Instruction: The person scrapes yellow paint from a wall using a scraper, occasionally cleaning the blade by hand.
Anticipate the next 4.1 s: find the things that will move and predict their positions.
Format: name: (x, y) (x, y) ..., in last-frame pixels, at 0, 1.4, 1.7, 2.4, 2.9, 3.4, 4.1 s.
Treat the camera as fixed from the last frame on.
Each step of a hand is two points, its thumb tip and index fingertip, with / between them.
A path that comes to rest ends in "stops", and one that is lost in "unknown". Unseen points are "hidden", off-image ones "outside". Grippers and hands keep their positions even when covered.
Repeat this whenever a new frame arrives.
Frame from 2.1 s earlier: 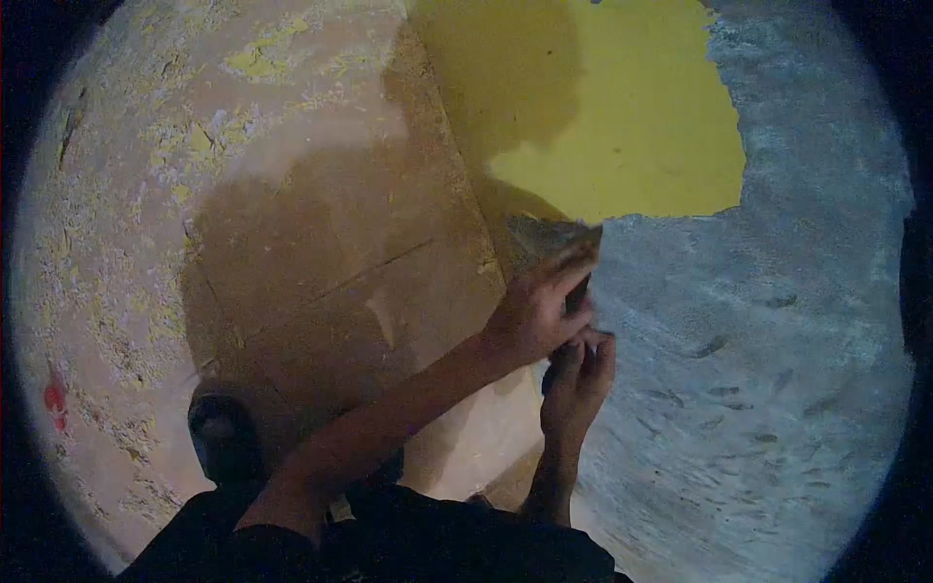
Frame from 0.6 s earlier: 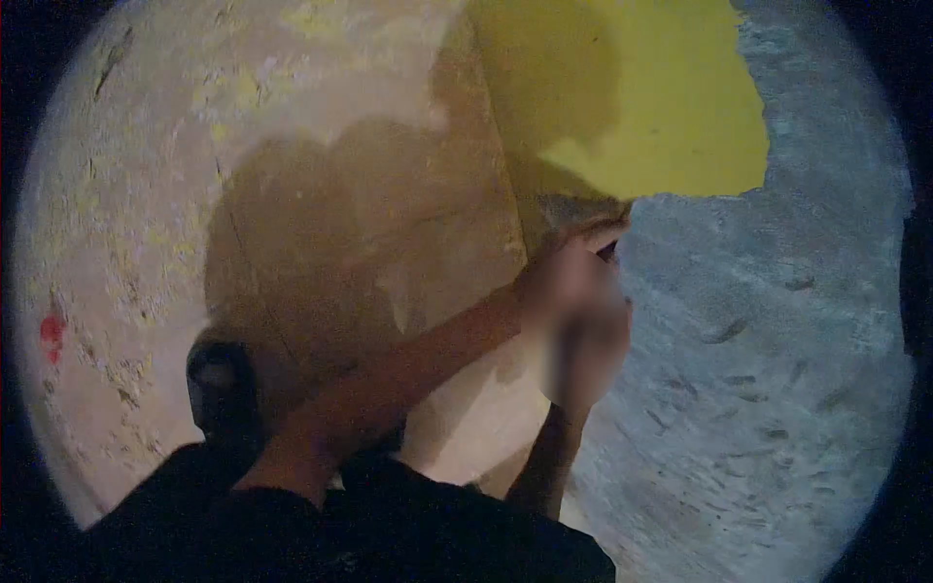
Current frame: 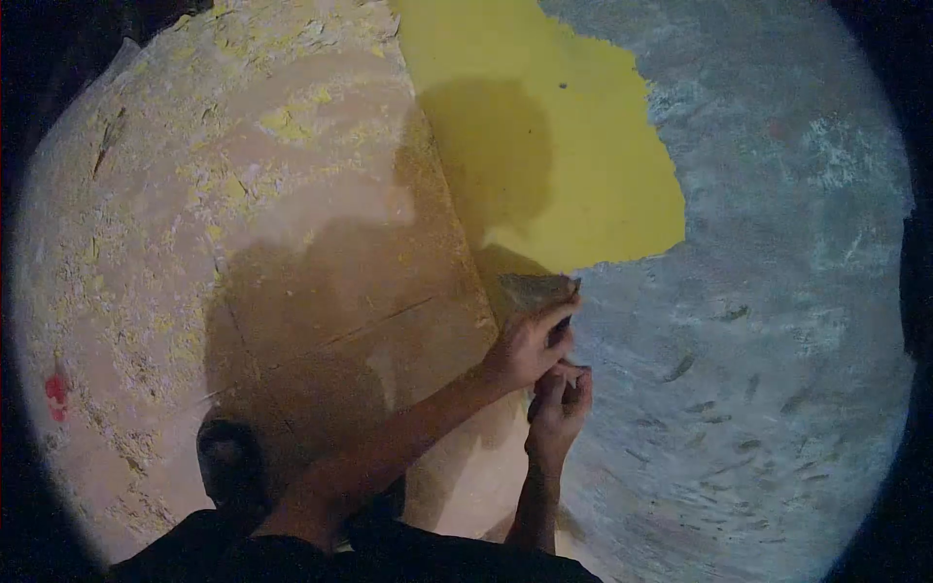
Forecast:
metal paint scraper with yellow handle: (558, 338) (549, 326) (546, 319) (564, 329) (568, 336) (575, 343) (587, 344)
left hand: (567, 325)/(578, 291) (556, 320)/(565, 289) (552, 317)/(557, 289) (570, 335)/(580, 288) (572, 349)/(585, 290) (581, 347)/(593, 289) (596, 337)/(613, 282)
right hand: (560, 366)/(557, 377) (546, 352)/(541, 359) (545, 354)/(539, 359) (572, 356)/(563, 365) (574, 365)/(565, 370) (580, 369)/(573, 377) (594, 364)/(586, 372)

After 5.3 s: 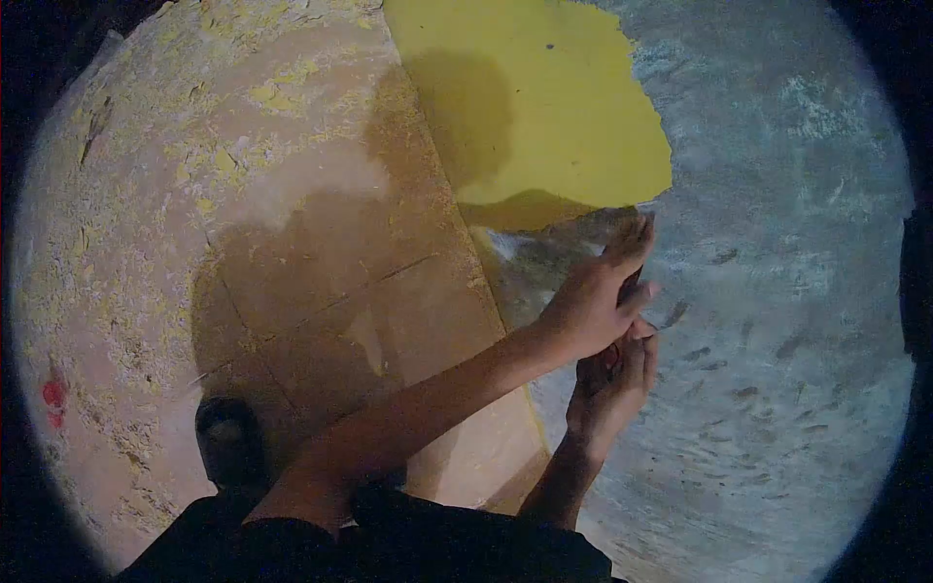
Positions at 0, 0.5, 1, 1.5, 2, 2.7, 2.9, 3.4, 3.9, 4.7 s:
metal paint scraper with yellow handle: (624, 291) (611, 284) (626, 280) (635, 283) (624, 291) (629, 282) (634, 293) (645, 283) (639, 283) (649, 297)
left hand: (647, 281)/(650, 222) (623, 270)/(634, 220) (640, 279)/(652, 232) (653, 271)/(665, 225) (637, 277)/(646, 245) (651, 261)/(643, 196) (649, 282)/(646, 218) (659, 274)/(659, 204) (658, 260)/(658, 228) (667, 283)/(666, 215)
right hand: (637, 329)/(628, 317) (629, 318)/(617, 318) (639, 323)/(629, 316) (644, 327)/(635, 319) (641, 331)/(632, 332) (650, 318)/(637, 306) (657, 322)/(648, 316) (668, 313)/(654, 301) (661, 318)/(649, 306) (685, 334)/(663, 313)

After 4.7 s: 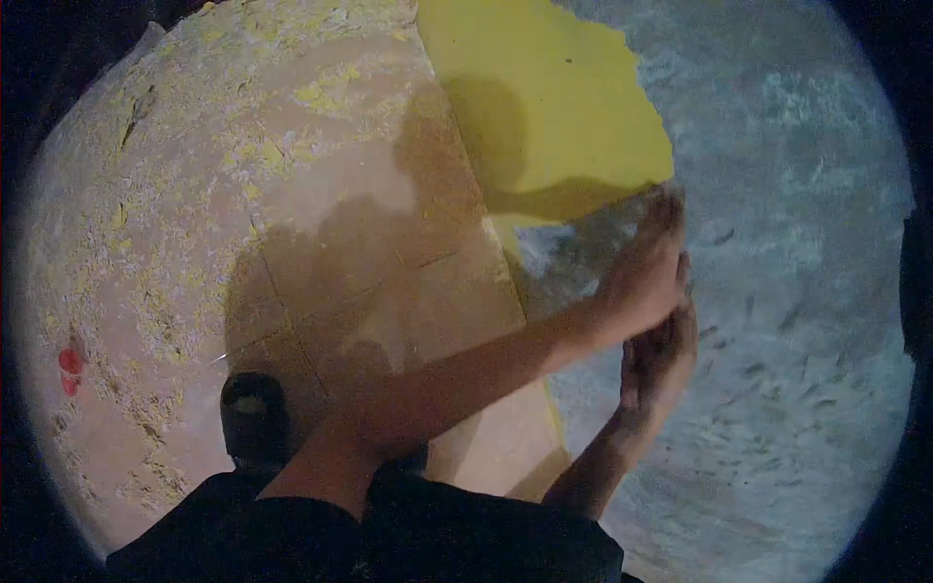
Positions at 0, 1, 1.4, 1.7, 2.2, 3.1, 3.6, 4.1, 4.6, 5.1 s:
metal paint scraper with yellow handle: (657, 268) (560, 293) (550, 266) (548, 260) (546, 267) (547, 270) (534, 267) (529, 273) (527, 276) (516, 272)
left hand: (673, 258)/(670, 199) (516, 328)/(517, 307) (557, 285)/(559, 263) (550, 270)/(557, 238) (546, 271)/(556, 231) (550, 266)/(564, 240) (534, 276)/(549, 245) (537, 275)/(542, 256) (531, 283)/(536, 271) (527, 283)/(533, 260)
right hand: (690, 298)/(670, 281) (560, 319)/(562, 319) (552, 297)/(552, 295) (547, 292)/(549, 293) (538, 295)/(537, 296) (541, 297)/(542, 295) (524, 296)/(530, 292) (514, 295)/(517, 284) (515, 299)/(518, 295) (504, 301)/(509, 294)

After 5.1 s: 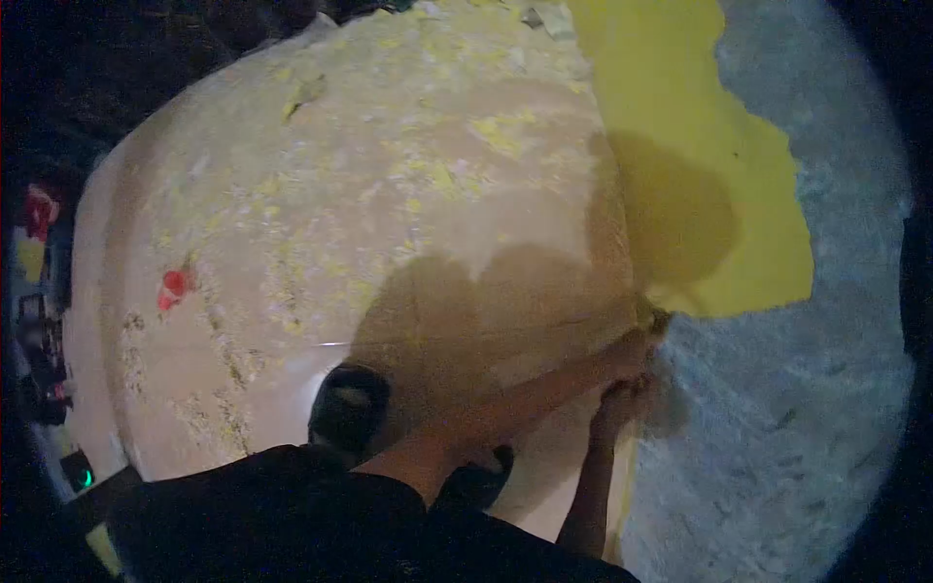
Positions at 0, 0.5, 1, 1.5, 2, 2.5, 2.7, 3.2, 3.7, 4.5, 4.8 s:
metal paint scraper with yellow handle: (644, 354) (643, 354) (621, 294) (407, 310) (540, 373) (435, 350) (480, 354) (503, 397) (505, 405) (490, 360) (498, 386)
left hand: (651, 367)/(663, 347) (545, 217)/(570, 212) (510, 279)/(507, 302) (338, 363)/(364, 326) (421, 367)/(441, 357) (446, 371)/(448, 376) (483, 362)/(478, 346) (507, 411)/(490, 399) (518, 429)/(505, 411) (490, 366)/(474, 357) (499, 398)/(496, 376)
right hand: (626, 379)/(632, 373) (621, 386)/(628, 381) (590, 353)/(603, 322) (398, 373)/(404, 346) (491, 410)/(506, 377) (517, 387)/(464, 367) (569, 378)/(495, 346) (632, 364)/(555, 308) (641, 371)/(567, 308) (590, 499)/(543, 362) (572, 509)/(510, 365)

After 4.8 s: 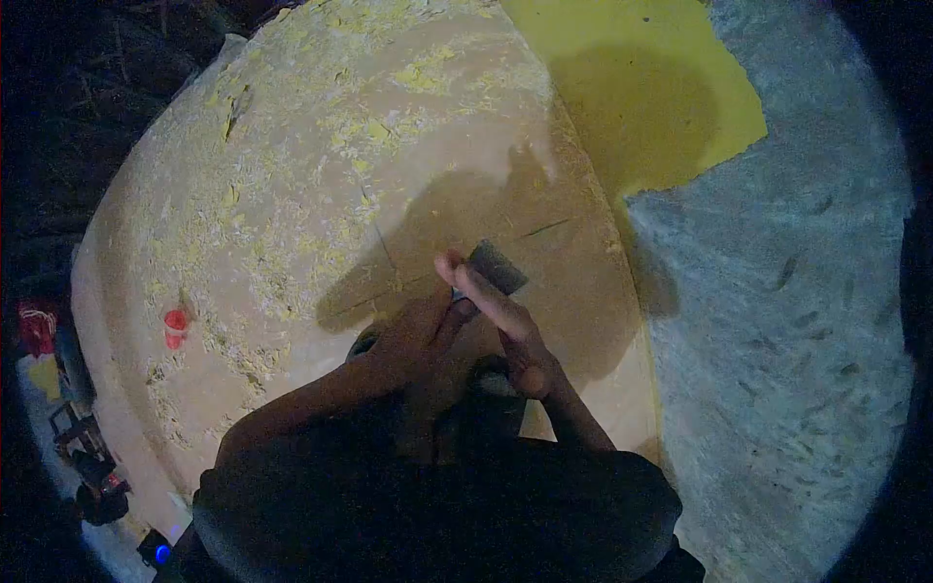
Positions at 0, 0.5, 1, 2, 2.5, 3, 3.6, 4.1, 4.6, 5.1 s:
metal paint scraper with yellow handle: (464, 299) (415, 278) (451, 300) (440, 304) (408, 285) (414, 284) (357, 259) (498, 248) (641, 251) (654, 238)
left hand: (465, 309)/(462, 292) (415, 269)/(418, 293) (445, 312)/(449, 308) (445, 309)/(452, 301) (406, 281)/(413, 291) (412, 280)/(418, 294) (357, 257)/(362, 261) (494, 274)/(515, 202) (648, 256)/(644, 204) (658, 240)/(664, 203)
right hand: (546, 398)/(449, 266) (544, 368)/(448, 300) (519, 404)/(419, 313) (523, 392)/(430, 304) (511, 393)/(445, 294) (447, 339)/(449, 276) (667, 300)/(722, 307) (610, 302)/(619, 299) (613, 299)/(627, 282) (650, 272)/(654, 263)

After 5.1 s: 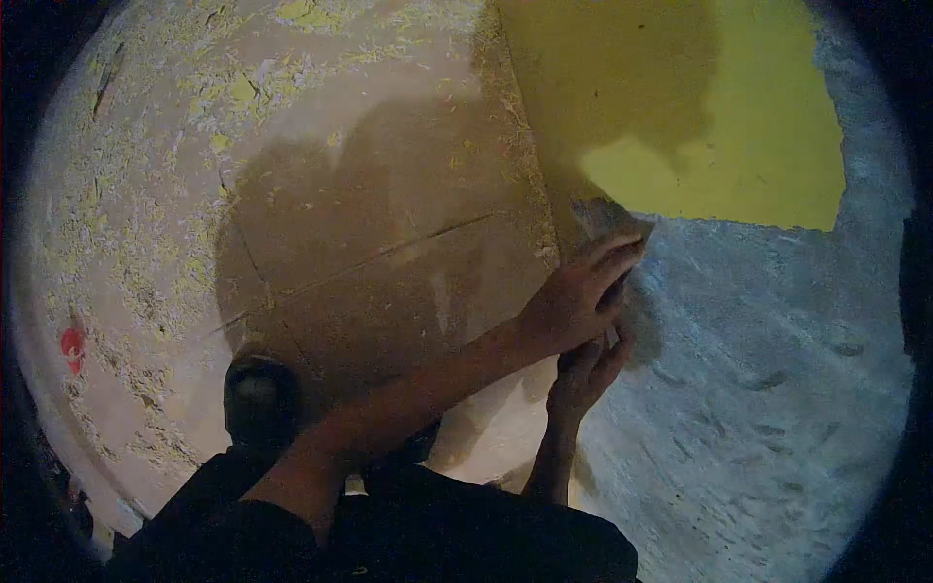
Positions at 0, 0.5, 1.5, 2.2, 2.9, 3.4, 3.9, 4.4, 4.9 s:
metal paint scraper with yellow handle: (615, 286) (608, 285) (611, 287) (625, 294) (639, 276) (653, 283) (661, 296) (675, 291) (675, 307)
left hand: (620, 290)/(642, 245) (613, 286)/(637, 242) (619, 287)/(642, 246) (625, 291)/(655, 250) (644, 285)/(669, 243) (655, 281)/(682, 237) (673, 286)/(706, 243) (678, 286)/(709, 238) (679, 287)/(717, 245)
right hand: (601, 333)/(607, 314) (597, 330)/(597, 320) (597, 316)/(593, 309) (614, 335)/(601, 338) (632, 327)/(619, 329) (647, 334)/(636, 338) (649, 346)/(639, 350) (665, 345)/(655, 344) (664, 353)/(650, 353)

